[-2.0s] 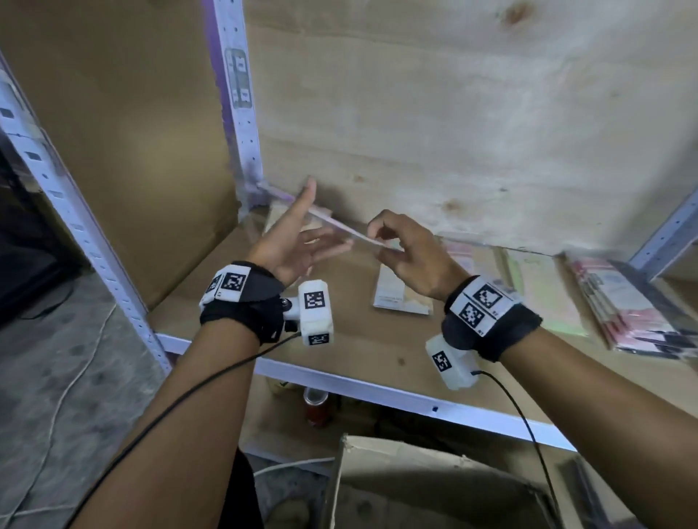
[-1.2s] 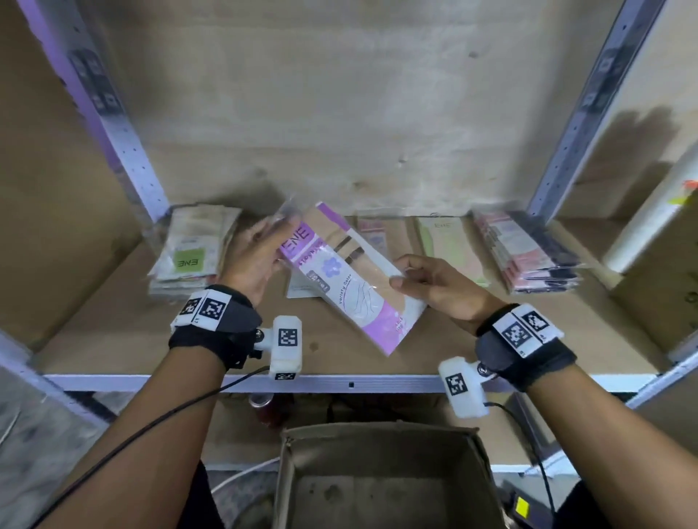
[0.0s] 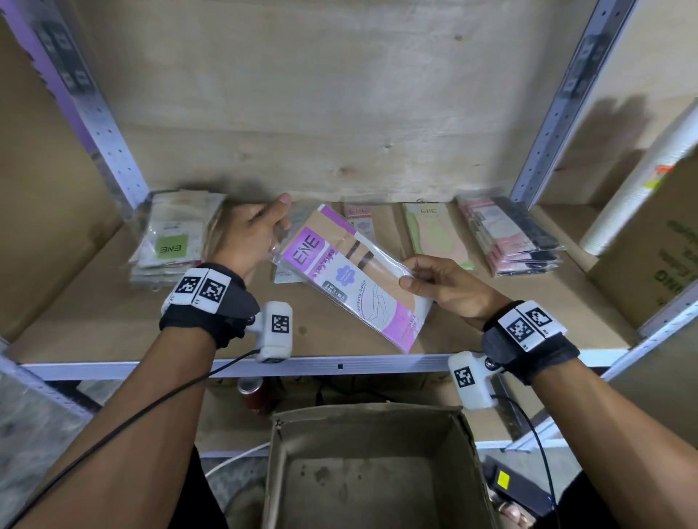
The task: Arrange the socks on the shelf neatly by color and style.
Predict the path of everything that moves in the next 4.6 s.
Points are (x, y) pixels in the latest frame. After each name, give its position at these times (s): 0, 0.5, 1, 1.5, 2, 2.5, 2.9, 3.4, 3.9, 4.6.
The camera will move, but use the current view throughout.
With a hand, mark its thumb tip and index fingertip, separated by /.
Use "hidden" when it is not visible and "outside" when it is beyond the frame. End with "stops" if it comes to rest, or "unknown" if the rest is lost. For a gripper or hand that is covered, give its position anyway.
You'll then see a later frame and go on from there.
purple ENE stocking packet: (353, 277) (348, 274) (327, 201) (299, 232) (303, 238) (303, 245) stops
green packet of beige liner socks: (174, 228) (174, 228) (174, 228) (174, 228) (174, 228) (174, 228) (174, 227) (192, 223) (293, 182) (410, 285)
left hand: (287, 195)/(287, 230) (284, 190)/(287, 220) (303, 222)/(307, 234) (283, 261)/(278, 258) (286, 262)/(280, 258) (195, 210)/(203, 226) (126, 233)/(136, 238) (156, 253)/(148, 221) (276, 200)/(280, 197) (379, 205)/(378, 213)
right hand: (402, 282)/(395, 281) (395, 283)/(388, 281) (350, 225)/(357, 222) (317, 251)/(331, 246) (315, 265)/(328, 247) (276, 220)/(278, 225) (167, 240)/(197, 245) (214, 211)/(214, 208) (343, 148)/(338, 169) (419, 255)/(418, 267)

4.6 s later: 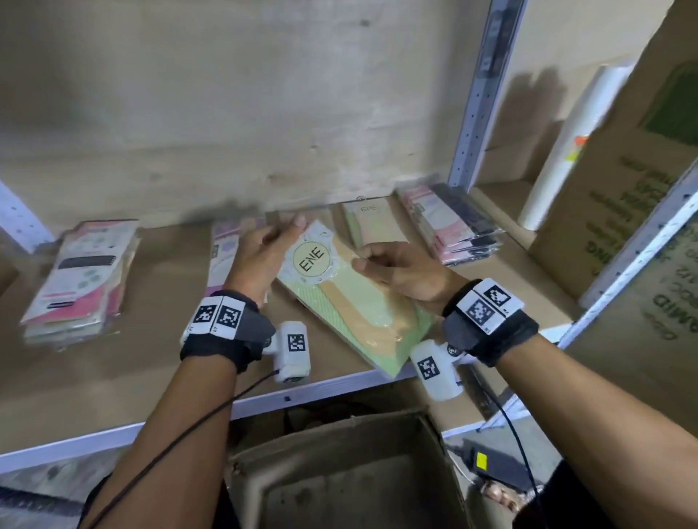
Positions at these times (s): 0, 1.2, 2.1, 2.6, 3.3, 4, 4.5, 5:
green packet of beige liner socks: (351, 297) (363, 235) (381, 231) (378, 230) (372, 224) stops
pink ENE stocking packet: (83, 270) (83, 270) (83, 270) (83, 270) (83, 270) (96, 269) (109, 267) (166, 208)
left hand: (303, 216)/(308, 224) (353, 281)/(353, 260) (378, 255)/(355, 244) (378, 258)/(352, 242) (210, 235)/(217, 253) outside/(12, 298) (12, 293)/(26, 293) (118, 239)/(111, 235)
right hand: (356, 264)/(359, 275) (384, 255)/(380, 247) (410, 254)/(403, 234) (408, 253)/(404, 232) (339, 256)/(339, 258) (73, 278)/(107, 279) (114, 277)/(128, 274) (188, 184)/(168, 203)

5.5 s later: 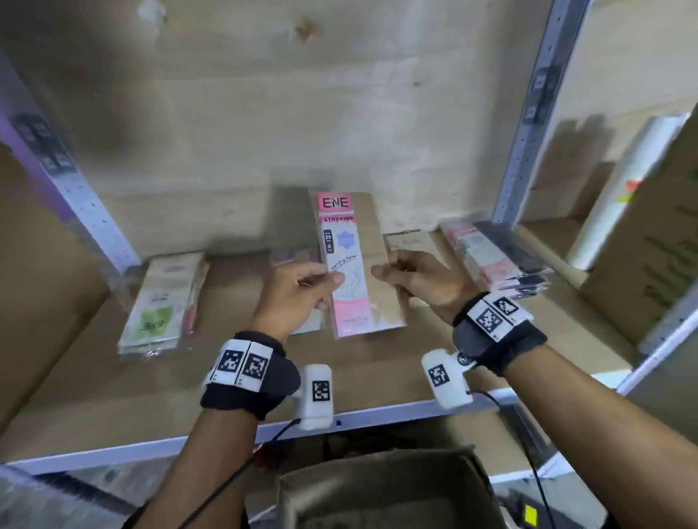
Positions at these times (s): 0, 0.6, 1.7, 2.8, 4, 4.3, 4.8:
pink ENE stocking packet: (358, 263) (397, 319) (407, 311) (374, 272) (366, 280) (350, 286) (350, 286)
left hand: (339, 278)/(343, 277) (346, 252)/(334, 252) (320, 259)/(347, 289) (360, 286)/(345, 278) (350, 297)/(343, 290) (338, 283)/(332, 286) (145, 282)/(155, 286)
right hand: (372, 270)/(378, 276) (427, 315)/(421, 321) (440, 307)/(438, 311) (395, 291)/(400, 273) (388, 301)/(383, 279) (389, 282)/(388, 268) (246, 291)/(242, 293)

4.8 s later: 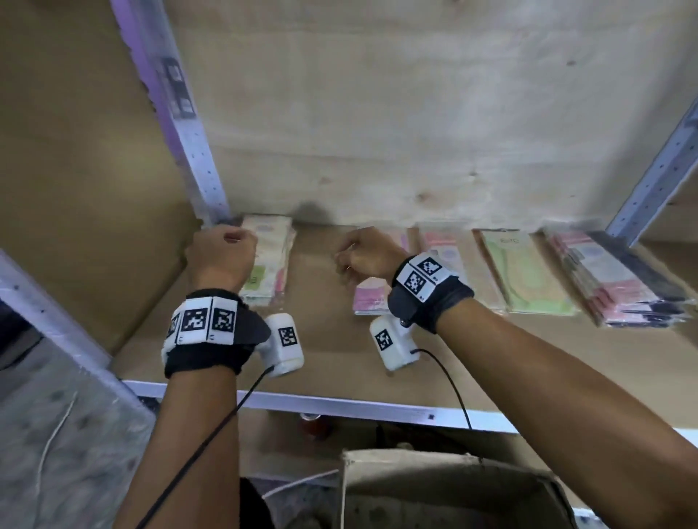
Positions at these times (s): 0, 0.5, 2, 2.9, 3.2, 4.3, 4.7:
green packet of grey liner socks: (265, 255) (255, 257) (498, 271) (494, 328) (510, 287) (518, 272) (544, 257)
left hand: (252, 236)/(257, 242) (200, 250)/(208, 253) (460, 241)/(471, 261) (444, 238)/(449, 253) (497, 281)/(489, 282) (479, 284)/(475, 296) (512, 278)/(501, 280)
right hand: (341, 262)/(338, 264) (256, 283)/(282, 267) (518, 281)/(523, 288) (529, 330)/(507, 321) (531, 295)/(523, 290) (535, 288)/(545, 309) (558, 289)/(569, 267)

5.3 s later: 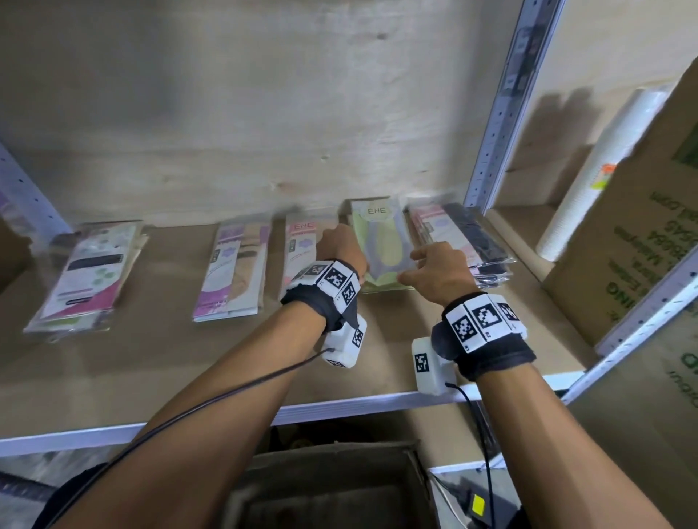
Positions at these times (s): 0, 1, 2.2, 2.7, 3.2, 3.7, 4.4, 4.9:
bunch of pink ENE stocking packets: (89, 275) (89, 275) (89, 275) (86, 271) (173, 245) (300, 189) (315, 289) (314, 320)
left hand: (362, 265)/(347, 255) (354, 262)/(353, 257) (20, 270)/(28, 285) (1, 294)/(3, 299) (119, 271)/(132, 252) (267, 218)/(269, 210) (263, 206)/(255, 205) (245, 223)/(239, 269)
right hand: (400, 273)/(416, 251) (399, 280)/(411, 261) (149, 277)/(151, 284) (104, 290)/(128, 282) (174, 212)/(166, 220) (352, 183)/(344, 191) (354, 294)/(345, 294) (362, 317)/(348, 306)

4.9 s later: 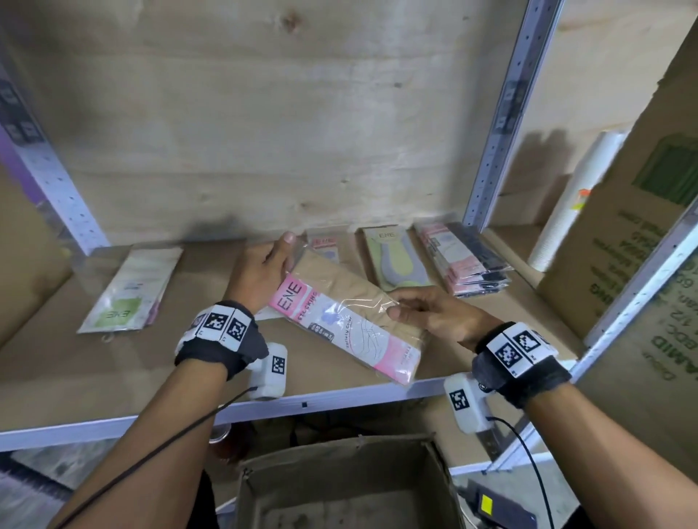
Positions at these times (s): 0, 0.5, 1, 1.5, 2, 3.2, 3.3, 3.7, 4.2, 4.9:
bunch of pink ENE stocking packets: (349, 316) (350, 312) (374, 254) (343, 245) (335, 256) (337, 264) stops
pale sock packet with green label: (132, 289) (132, 289) (132, 289) (132, 289) (132, 289) (132, 289) (132, 289) (132, 289) (124, 290) (155, 284)
left hand: (291, 234)/(285, 272) (302, 252)/(314, 275) (358, 293)/(359, 298) (324, 282)/(318, 272) (320, 281)/(313, 279) (291, 261)/(291, 267) (267, 260)/(269, 272) (104, 273)/(104, 293) (57, 275)/(58, 292) (80, 293)/(101, 283)
right hand: (392, 313)/(378, 305) (393, 305)/(381, 297) (394, 271)/(403, 268) (366, 279)/(372, 258) (353, 274)/(364, 259) (356, 275)/(356, 273) (339, 280)/(339, 280) (229, 277)/(226, 276) (119, 297)/(152, 279) (184, 273)/(178, 262)

